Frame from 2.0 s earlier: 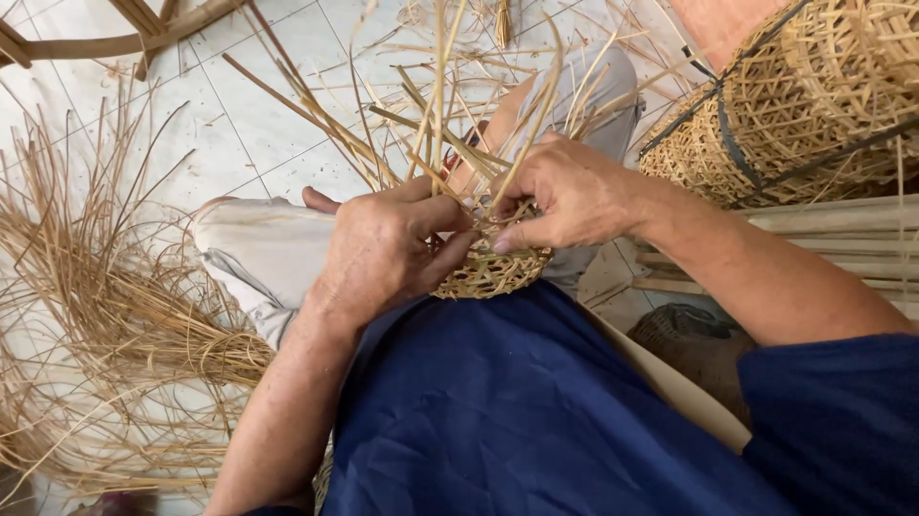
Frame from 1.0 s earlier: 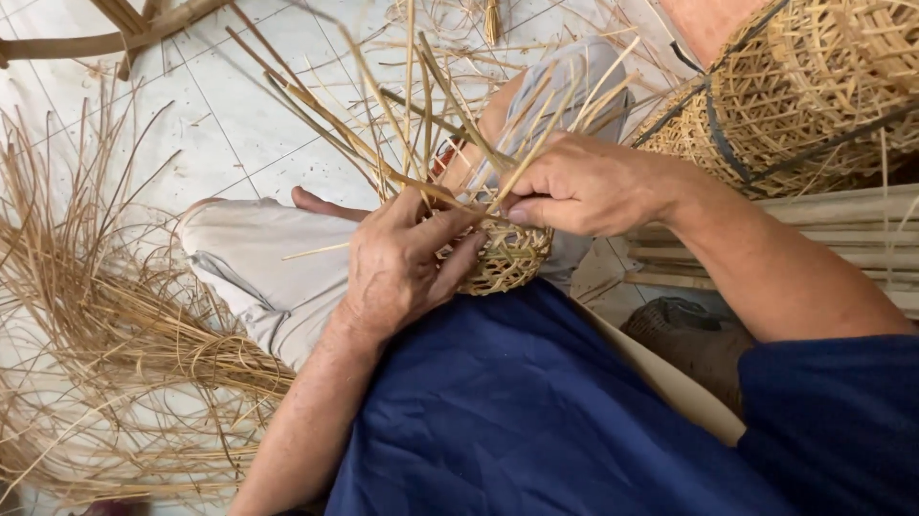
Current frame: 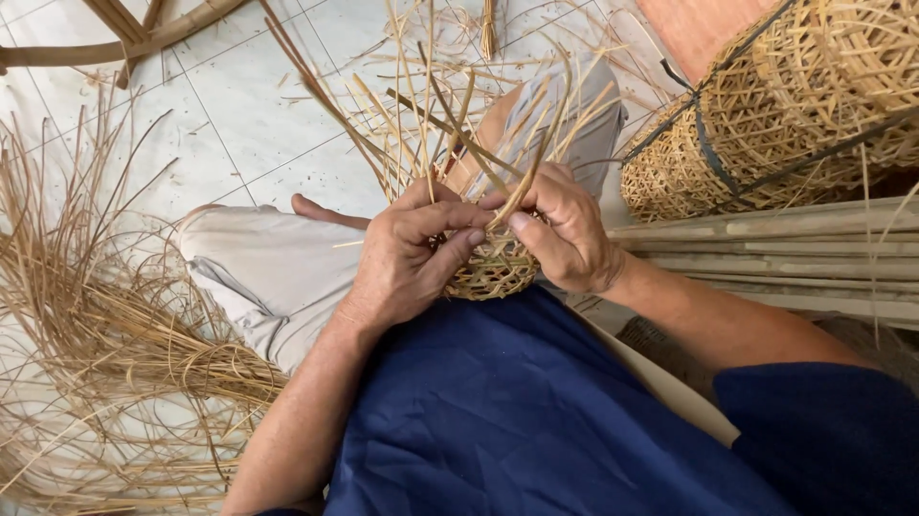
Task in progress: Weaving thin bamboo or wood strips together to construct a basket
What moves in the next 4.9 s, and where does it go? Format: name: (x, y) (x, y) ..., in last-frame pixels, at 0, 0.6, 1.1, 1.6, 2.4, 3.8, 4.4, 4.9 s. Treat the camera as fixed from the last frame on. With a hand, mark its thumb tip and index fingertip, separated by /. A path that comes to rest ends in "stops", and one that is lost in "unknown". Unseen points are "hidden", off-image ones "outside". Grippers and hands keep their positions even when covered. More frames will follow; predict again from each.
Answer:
left hand: (479, 225)/(492, 217) (478, 243)/(497, 248) (471, 233)/(483, 222) (479, 235)/(465, 236) (477, 229)/(464, 237) (468, 230)/(453, 235) (466, 231)/(451, 238) (466, 228)/(470, 220)
right hand: (511, 218)/(498, 217) (486, 214)/(512, 233) (567, 191)/(567, 194) (518, 208)/(522, 211) (487, 206)/(475, 225) (510, 238)/(518, 246) (492, 228)/(531, 245) (477, 203)/(465, 204)

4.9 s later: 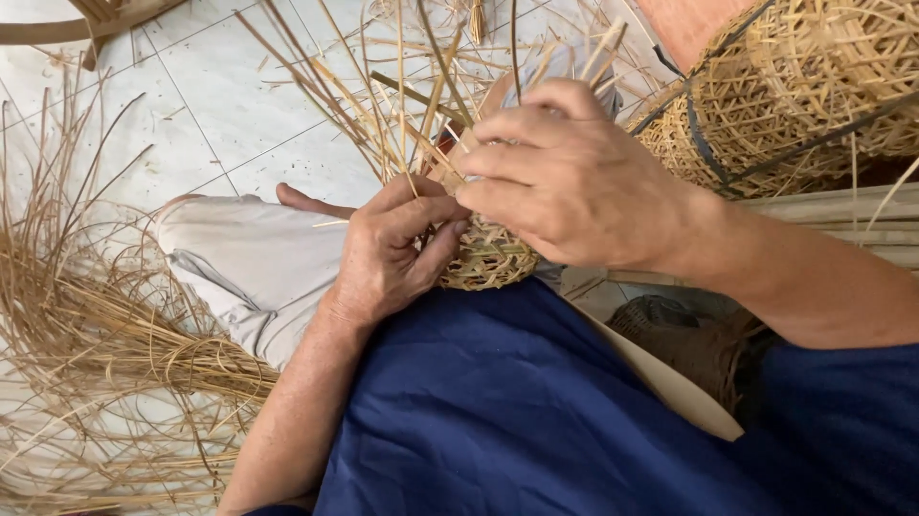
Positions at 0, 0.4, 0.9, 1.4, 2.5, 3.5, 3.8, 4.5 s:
left hand: (462, 217)/(467, 209) (471, 224)/(462, 228) (448, 231)/(448, 232) (445, 245)/(459, 222) (410, 193)/(459, 123) (415, 378)/(423, 376) (501, 203)/(484, 127) (407, 241)/(421, 224)
right hand: (475, 191)/(462, 192) (502, 201)/(520, 213) (489, 216)/(487, 225) (479, 206)/(490, 224) (493, 209)/(488, 219) (491, 233)/(477, 244) (503, 220)/(527, 218) (493, 224)/(495, 238)

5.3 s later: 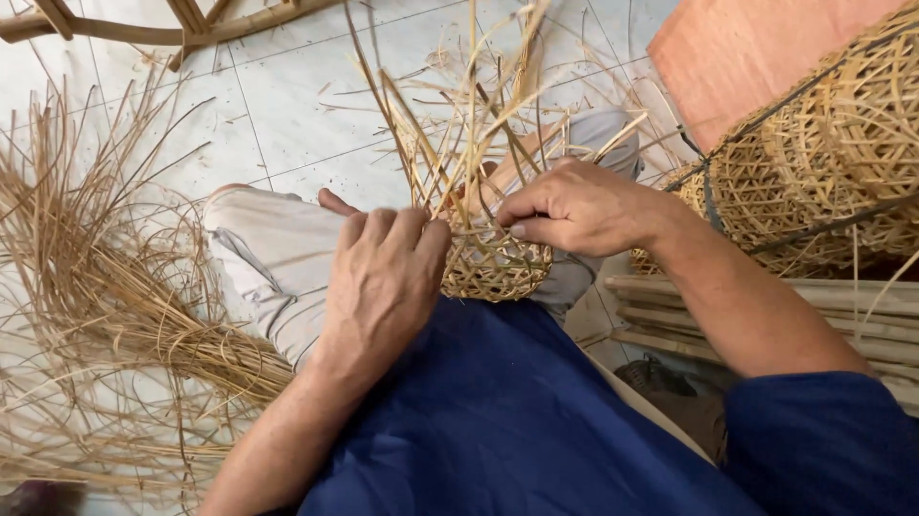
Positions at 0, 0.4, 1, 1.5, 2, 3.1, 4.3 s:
left hand: (438, 243)/(432, 249) (453, 237)/(461, 220) (461, 211)/(472, 217) (476, 231)/(476, 231) (479, 233)/(459, 246) (467, 231)/(479, 237) (479, 239)/(484, 247)
right hand: (506, 222)/(515, 248) (507, 228)/(511, 251) (524, 215)/(522, 238) (517, 232)/(530, 251) (508, 237)/(537, 249) (513, 224)/(514, 233) (481, 210)/(481, 195)

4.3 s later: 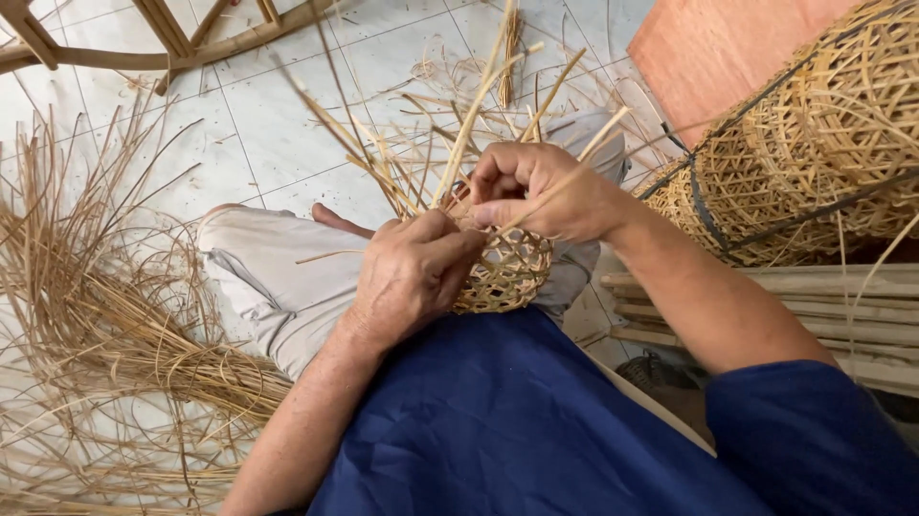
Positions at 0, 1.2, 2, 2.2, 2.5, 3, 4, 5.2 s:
left hand: (474, 244)/(479, 252) (473, 249)/(472, 248) (471, 259)/(465, 258) (469, 256)/(457, 257) (476, 257)/(458, 260) (469, 250)/(456, 247) (467, 223)/(468, 202) (416, 336)/(387, 346)
right hand: (474, 216)/(474, 200) (504, 205)/(503, 227) (501, 232)/(473, 223) (495, 229)/(459, 214) (496, 228)/(452, 215) (477, 246)/(492, 251) (489, 224)/(488, 242) (500, 249)/(501, 261)

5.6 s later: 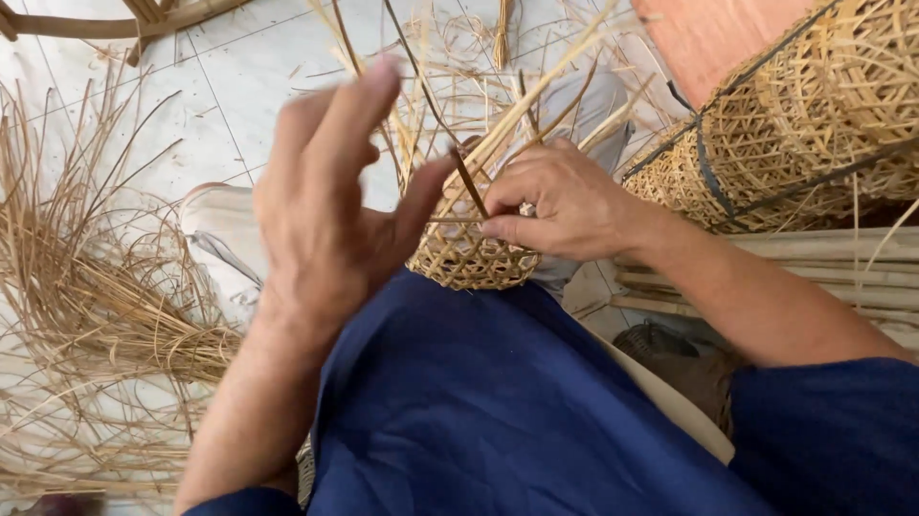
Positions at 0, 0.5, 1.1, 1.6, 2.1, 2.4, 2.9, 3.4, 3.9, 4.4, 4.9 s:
left hand: (453, 151)/(387, 70) (490, 254)/(469, 215) (467, 219)/(474, 206) (473, 218)/(470, 216) (473, 225)/(470, 225) (464, 221)/(467, 211) (468, 217)/(470, 214) (465, 220)/(459, 228) (473, 229)/(467, 223) (467, 223)/(453, 227) (466, 223)/(467, 215)
right hand: (485, 235)/(506, 234) (499, 239)/(514, 234) (506, 232)/(488, 205) (513, 220)/(499, 189) (509, 205)/(508, 182) (530, 272)/(499, 212) (499, 230)/(485, 190) (472, 228)/(446, 230) (467, 166)/(449, 139) (456, 208)/(452, 207) (504, 177)/(493, 156)

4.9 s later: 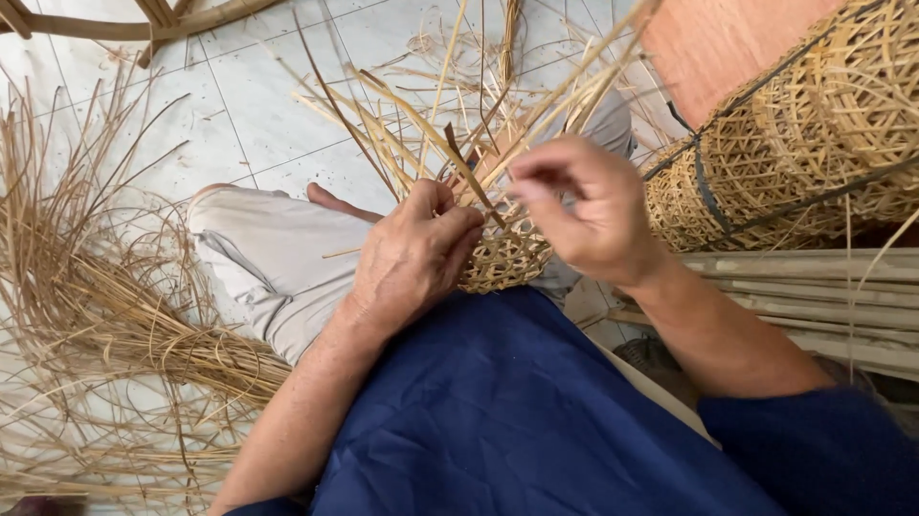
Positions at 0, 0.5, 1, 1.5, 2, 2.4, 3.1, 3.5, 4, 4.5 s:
small partly woven bamboo basket: (495, 245) (496, 245) (490, 249) (489, 249) (492, 249) (488, 243) (478, 237) (481, 240) (487, 248) (475, 250)
left hand: (478, 230)/(479, 222) (481, 230)/(471, 226) (480, 232)/(479, 230) (483, 240)/(478, 229) (484, 236)/(480, 227) (458, 233)/(457, 222) (382, 204)/(348, 218) (425, 218)/(408, 232) (464, 205)/(488, 195) (548, 169)/(560, 182)
right hand: (518, 186)/(509, 165) (514, 161)/(555, 166) (525, 214)/(531, 226) (506, 208)/(515, 221) (500, 211)/(511, 221) (491, 225)/(506, 234) (484, 228)/(490, 226) (486, 231)/(488, 237) (481, 236)/(505, 252) (477, 238)/(483, 215)

